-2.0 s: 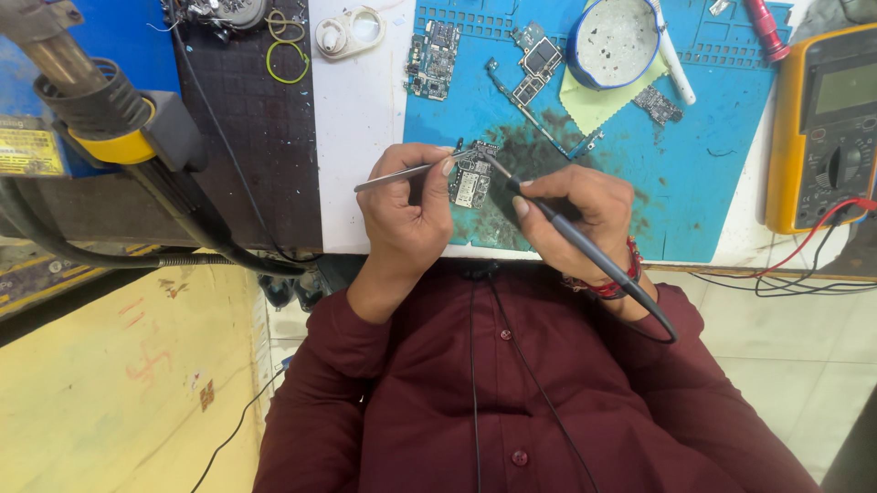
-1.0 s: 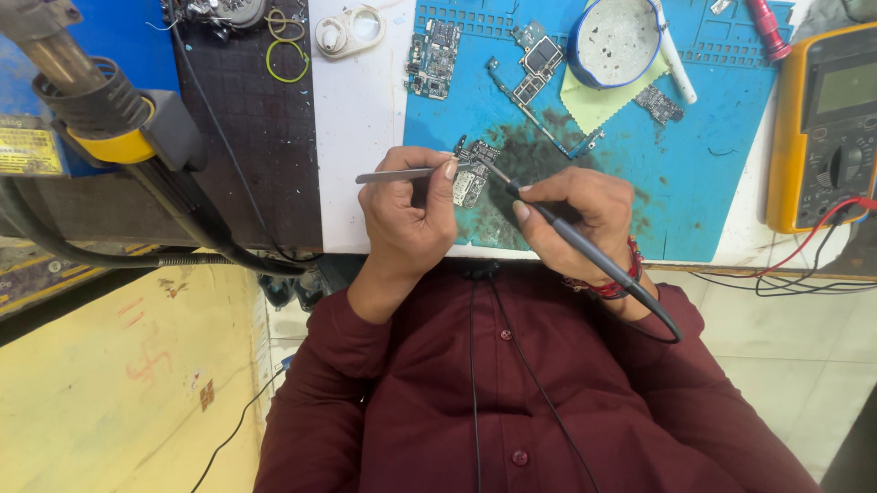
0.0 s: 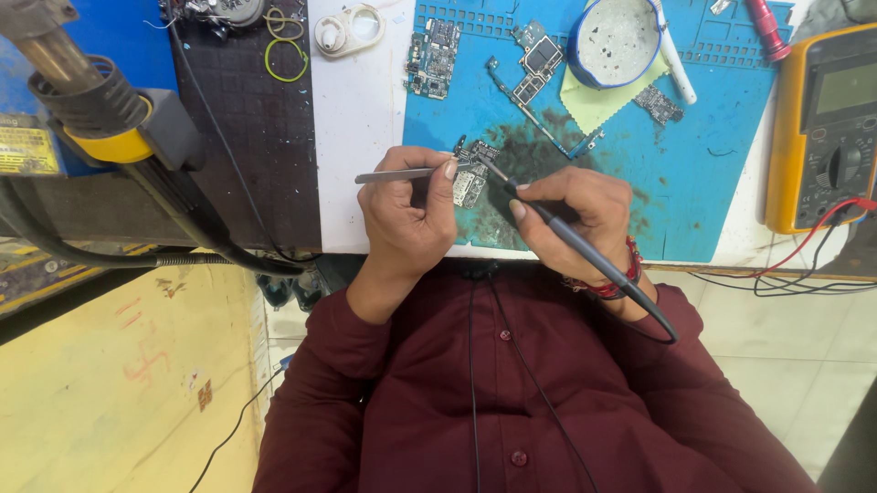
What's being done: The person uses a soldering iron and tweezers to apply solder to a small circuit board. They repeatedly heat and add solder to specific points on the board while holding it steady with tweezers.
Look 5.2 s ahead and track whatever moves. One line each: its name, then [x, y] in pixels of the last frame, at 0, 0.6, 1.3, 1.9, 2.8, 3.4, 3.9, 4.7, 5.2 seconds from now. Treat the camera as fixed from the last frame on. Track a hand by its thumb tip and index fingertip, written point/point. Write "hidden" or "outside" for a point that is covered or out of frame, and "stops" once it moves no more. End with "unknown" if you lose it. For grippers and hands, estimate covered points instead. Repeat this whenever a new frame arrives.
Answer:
black soldering iron: [575, 241] [581, 237] [625, 263] [633, 265] [422, 60] outside outside [643, 209] [598, 239]
metal tweezers: [415, 173] [415, 170] [420, 180] [410, 204] [370, 203] [362, 203] [351, 197] [395, 201] [415, 180]
left hand: [448, 161]/[441, 161] [448, 158]/[441, 158] [448, 176]/[444, 162] [444, 197]/[435, 185] [392, 194]/[384, 183] [388, 194]/[378, 182] [377, 185]/[367, 175] [415, 194]/[405, 176] [447, 171]/[441, 162]
right hand: [517, 205]/[527, 193] [526, 202]/[536, 189] [592, 217]/[604, 209] [597, 233]/[609, 211] unknown

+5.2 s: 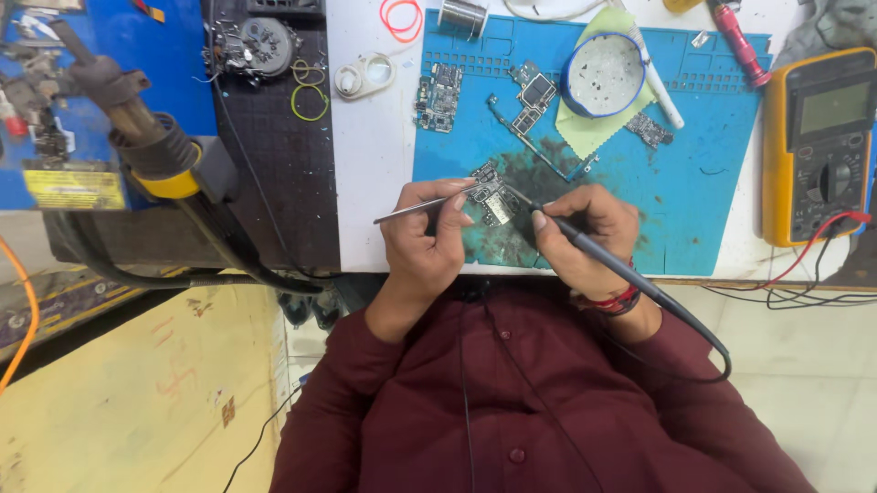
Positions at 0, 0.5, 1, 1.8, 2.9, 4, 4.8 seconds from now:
black soldering iron: [606, 257] [606, 260] [564, 281] [612, 258] stops
right hand: [541, 212]/[553, 212] [542, 213]/[554, 214] [511, 232]/[515, 205] [541, 213]/[551, 215] stops

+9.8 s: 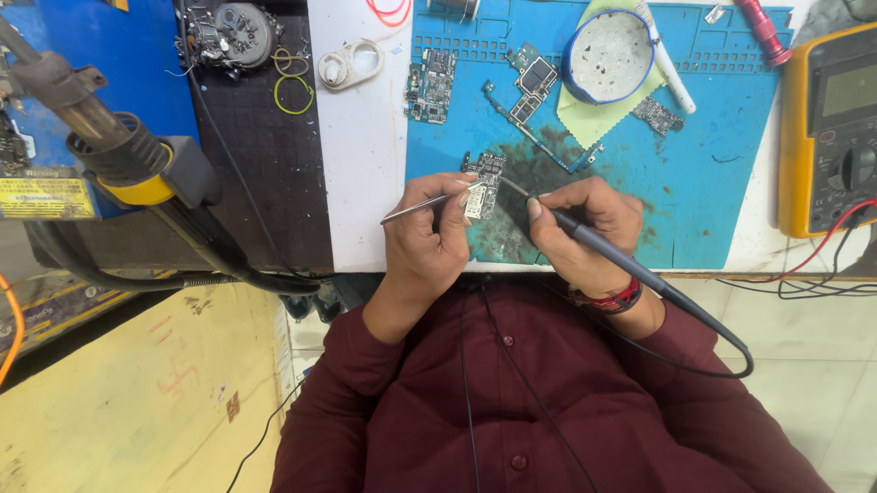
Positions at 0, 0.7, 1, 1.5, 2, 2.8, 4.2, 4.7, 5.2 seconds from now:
right hand: [535, 201]/[551, 203] [535, 199]/[550, 200] [534, 197]/[549, 198] [534, 196]/[549, 197] [532, 197]/[547, 198] [533, 198]/[546, 199] [550, 192]/[563, 185] [536, 208]/[551, 205] [538, 205]/[552, 201]

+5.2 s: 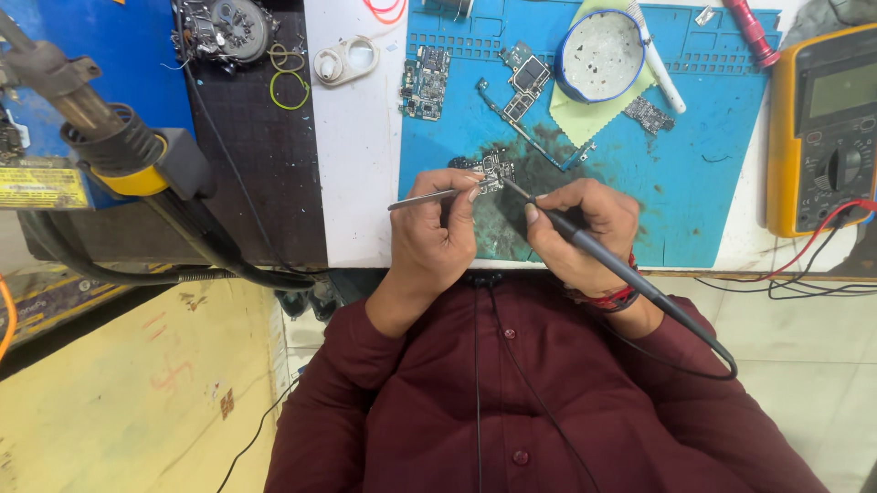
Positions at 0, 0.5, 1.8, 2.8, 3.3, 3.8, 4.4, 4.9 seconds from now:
black soldering iron: [604, 256] [602, 253] [603, 255] [604, 250] [602, 249] [600, 249] [578, 263] [573, 239]
right hand: [533, 205]/[547, 202] [531, 205]/[545, 200] [531, 204]/[544, 200] [533, 201]/[547, 197] [533, 198]/[546, 194] [531, 200]/[543, 192] [522, 203]/[531, 189] [530, 203]/[560, 161]

